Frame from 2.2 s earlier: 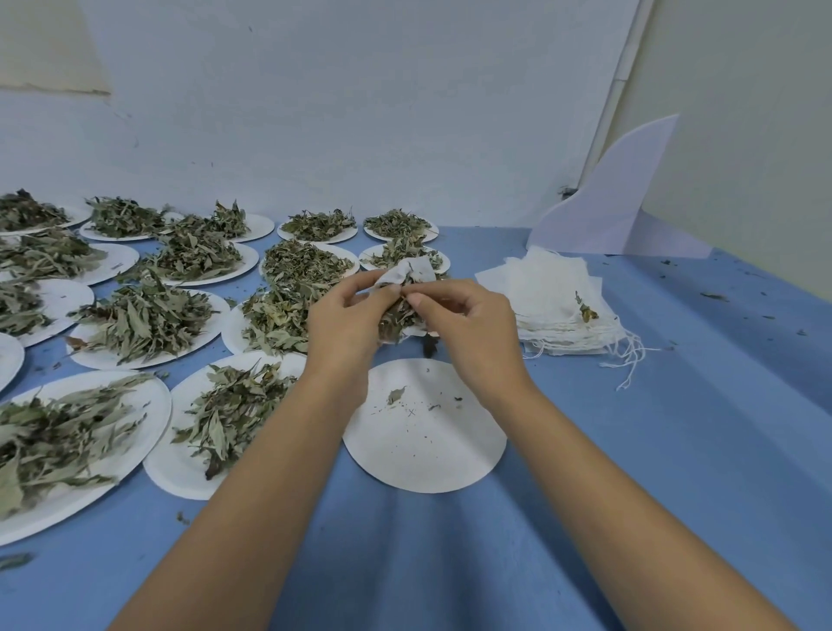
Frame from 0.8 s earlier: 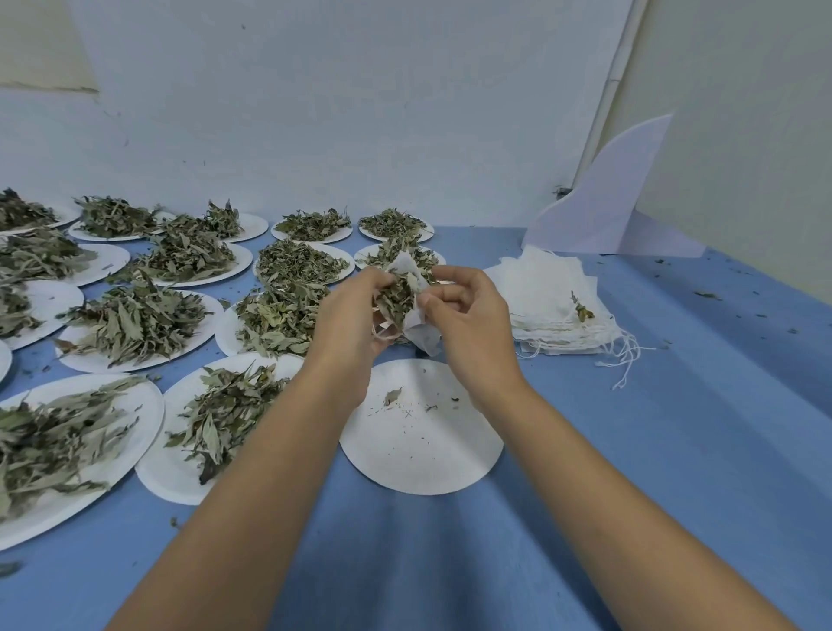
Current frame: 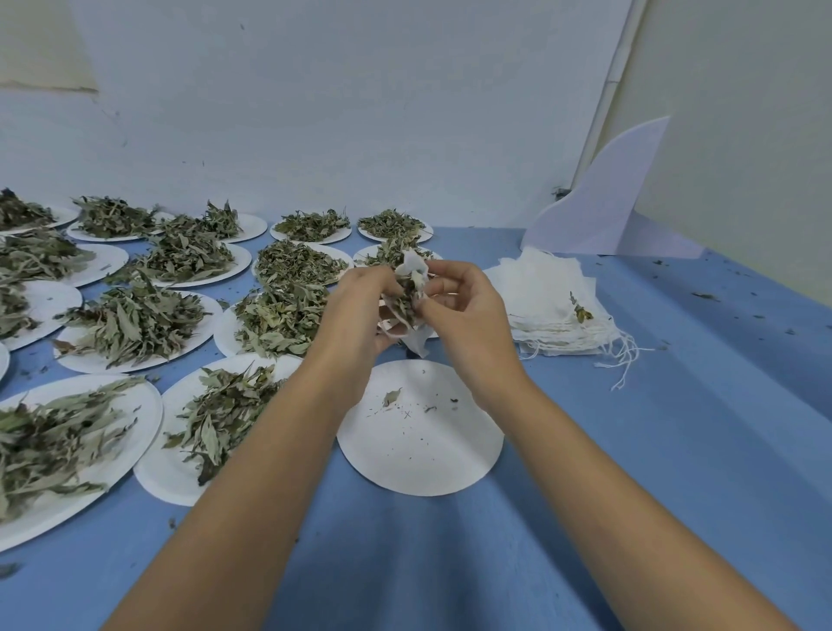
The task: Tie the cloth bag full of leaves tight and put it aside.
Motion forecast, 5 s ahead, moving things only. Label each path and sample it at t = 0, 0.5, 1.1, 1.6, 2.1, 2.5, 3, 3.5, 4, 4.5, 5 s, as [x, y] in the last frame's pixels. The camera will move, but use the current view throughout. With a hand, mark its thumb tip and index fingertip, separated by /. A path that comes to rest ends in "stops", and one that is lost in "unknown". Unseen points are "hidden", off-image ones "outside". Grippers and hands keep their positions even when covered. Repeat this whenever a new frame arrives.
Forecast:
white drawstring cloth bag: [411, 299] [402, 294] [406, 290] [398, 273] [426, 311] [425, 314] [421, 312] [423, 283] [458, 266] [487, 231] [493, 241]
left hand: [397, 293]/[403, 282] [403, 292]/[386, 275] [411, 281]/[394, 278] [367, 318]/[367, 302] [427, 302]/[411, 293] [421, 302]/[414, 273] [408, 293]/[411, 285] [391, 316]/[381, 286] [443, 279]/[445, 287] [462, 241]/[453, 237] [457, 249]/[475, 231]
right hand: [418, 298]/[423, 263] [418, 297]/[425, 255] [419, 306]/[423, 267] [392, 327]/[381, 280] [409, 349]/[407, 269] [402, 333]/[412, 266] [408, 325]/[413, 263] [454, 295]/[470, 294] [457, 278]/[467, 280] [496, 240]/[503, 230] [510, 265]/[510, 261]

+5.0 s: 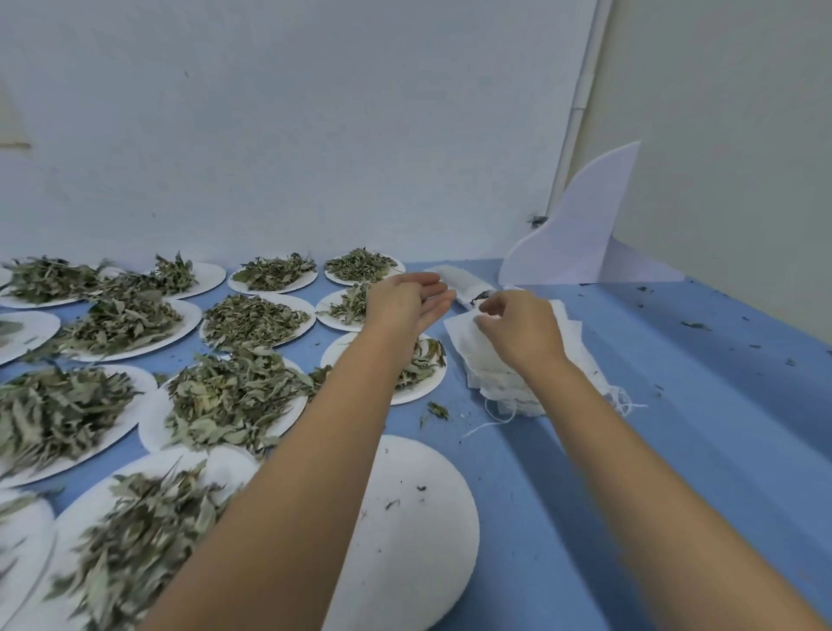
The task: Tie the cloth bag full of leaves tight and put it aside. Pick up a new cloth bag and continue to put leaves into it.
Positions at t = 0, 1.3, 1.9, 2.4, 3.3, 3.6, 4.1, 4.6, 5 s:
white drawstring cloth bag: [487, 345] [421, 310] [320, 310] [318, 329] [320, 335] [339, 358] [371, 368] [375, 385] [355, 379]
left hand: [420, 302]/[438, 282] [366, 306]/[375, 302] [272, 327]/[285, 324] [280, 359]/[282, 349] [294, 365]/[294, 360] [277, 357]/[255, 347] [389, 375]/[373, 362] [353, 360]/[355, 353] [316, 353]/[339, 325]
right hand: [482, 314]/[483, 308] [527, 374]/[508, 360] [535, 381]/[517, 389] [461, 342]/[456, 317] [427, 330]/[413, 365] [391, 364]/[394, 367] [375, 361]/[375, 387] [377, 375]/[391, 379] [380, 343]/[381, 348]

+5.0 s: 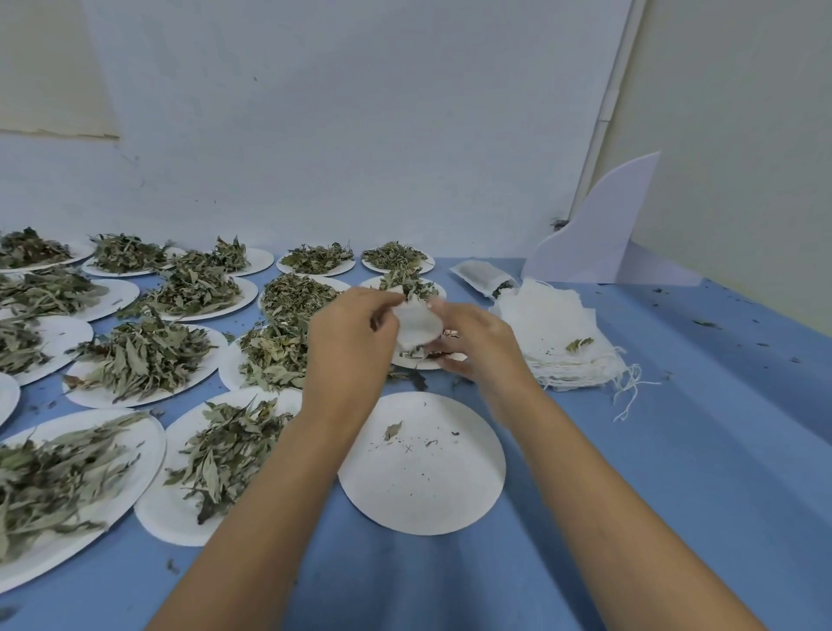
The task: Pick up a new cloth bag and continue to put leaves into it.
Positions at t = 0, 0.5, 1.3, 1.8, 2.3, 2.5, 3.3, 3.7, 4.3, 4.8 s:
white drawstring cloth bag: [416, 324] [373, 299] [355, 280] [359, 281] [363, 288] [363, 288] [368, 288] [356, 287] [359, 280] [386, 324]
empty white paper plate: [421, 462] [421, 462] [421, 462] [421, 462] [408, 474] [412, 464] [427, 408] stops
white paper plate with dried leaves: [416, 343] [416, 343] [432, 344] [417, 440] [412, 441] [415, 432] [427, 391] stops
bunch of dried green leaves: [433, 337] [433, 337] [443, 336] [425, 425] [419, 426] [422, 415] [421, 374] [421, 374] [416, 374] [440, 347]
left hand: [379, 308]/[397, 288] [340, 290]/[352, 269] [308, 273]/[321, 246] [314, 274]/[328, 248] [321, 281]/[335, 253] [320, 279]/[333, 252] [327, 282]/[340, 252] [321, 277]/[328, 255] [325, 267]/[330, 249] [376, 311]/[373, 303]
right hand: [429, 306]/[427, 312] [469, 355]/[467, 366] [488, 365]/[499, 360] [473, 415]/[490, 406] [465, 424]/[481, 417] [469, 407]/[487, 396] [476, 334]/[484, 314] [428, 339]/[430, 336] [406, 370]/[400, 342] [439, 329]/[433, 316]

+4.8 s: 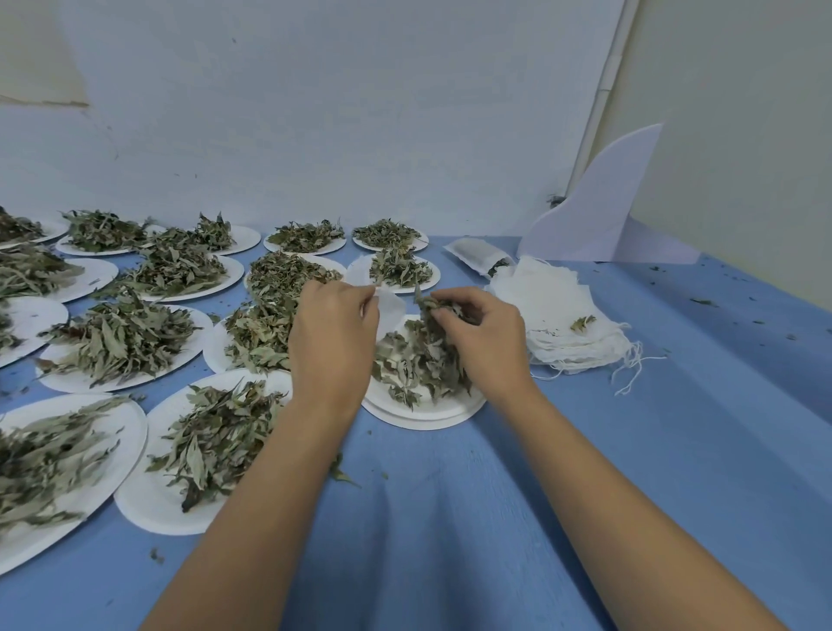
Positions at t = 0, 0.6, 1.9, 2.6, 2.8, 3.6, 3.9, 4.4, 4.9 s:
white drawstring cloth bag: [378, 302] [379, 301] [387, 302] [382, 298] [381, 297] [386, 289] [407, 280] [412, 273] [388, 278]
bunch of dried green leaves: [435, 325] [438, 291] [414, 312] [411, 315] [409, 315] [406, 318] [418, 302] [425, 307] [396, 295]
left hand: [368, 288]/[365, 280] [369, 290]/[367, 289] [418, 310]/[391, 294] [407, 304]/[378, 285] [405, 302]/[376, 284] [389, 307]/[384, 302] [425, 297]/[404, 284] [425, 284]/[413, 284] [406, 300]/[384, 280]
right hand: [435, 307]/[428, 293] [444, 284]/[450, 265] [406, 319]/[415, 271] [436, 288]/[420, 269] [429, 292]/[431, 271] [403, 303]/[410, 302] [424, 298]/[434, 297] [434, 295]/[442, 295] [409, 310]/[402, 287]

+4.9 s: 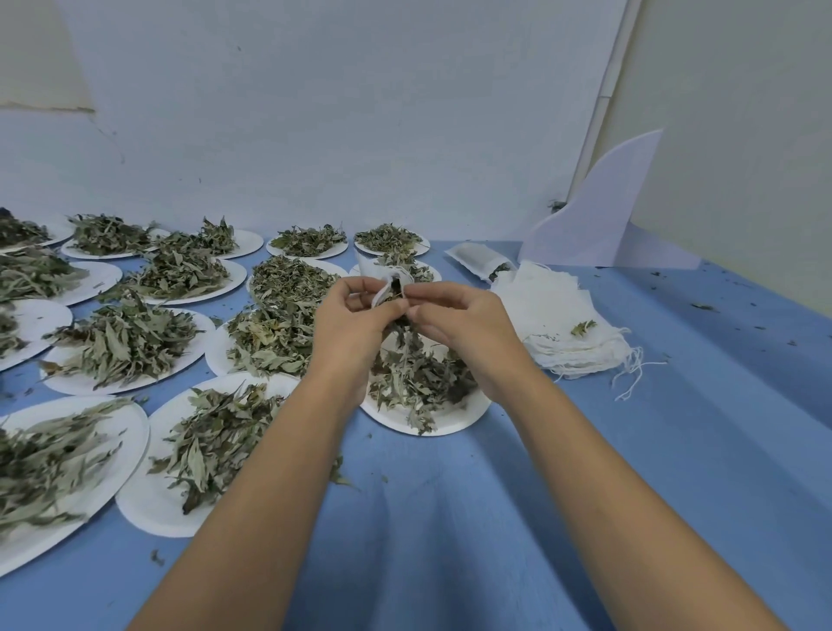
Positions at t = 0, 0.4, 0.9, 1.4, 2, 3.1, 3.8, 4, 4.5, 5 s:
white drawstring cloth bag: [389, 282] [395, 281] [421, 286] [384, 285] [433, 291] [436, 306] [386, 306] [396, 300] [417, 276] [424, 319]
bunch of dried green leaves: [397, 299] [404, 291] [421, 299] [389, 294] hidden hidden hidden hidden hidden hidden
left hand: [407, 304]/[384, 285] [401, 299]/[381, 284] [411, 294]/[408, 286] [384, 296]/[370, 288] [437, 313]/[425, 310] [430, 298]/[428, 308] [372, 308]/[372, 301] [394, 300]/[379, 289] [411, 275]/[418, 267] [408, 287]/[430, 276]
right hand: [409, 314]/[402, 291] [399, 308]/[420, 276] [420, 304]/[438, 287] [386, 313]/[392, 281] [440, 309]/[454, 308] [432, 310]/[452, 313] [404, 310]/[400, 309] [412, 303]/[410, 302] [414, 308]/[416, 279] [427, 296]/[445, 292]

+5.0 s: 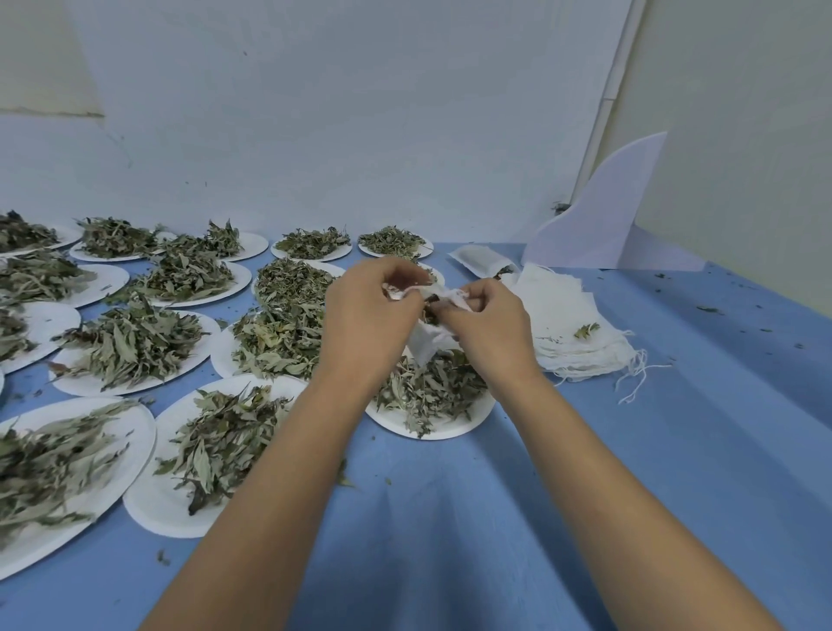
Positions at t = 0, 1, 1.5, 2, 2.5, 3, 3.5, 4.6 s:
white drawstring cloth bag: [428, 321] [379, 263] [402, 301] [401, 335] [407, 325] [401, 324] [402, 323] [375, 304]
bunch of dried green leaves: [430, 386] [430, 386] [415, 383] [441, 356] [439, 358] [451, 370] [447, 377] [466, 368]
left hand: [412, 291]/[434, 279] [343, 243]/[349, 218] [385, 282]/[381, 261] [391, 304]/[383, 308] [399, 295]/[395, 295] [383, 287]/[381, 286] [390, 291]/[386, 287] [361, 285]/[354, 313]
right hand: [430, 299]/[449, 295] [409, 380]/[432, 328] [427, 372]/[414, 357] [445, 343]/[436, 324] [427, 343]/[419, 325] [441, 360]/[430, 343] [439, 368]/[426, 354] [461, 356]/[450, 344]

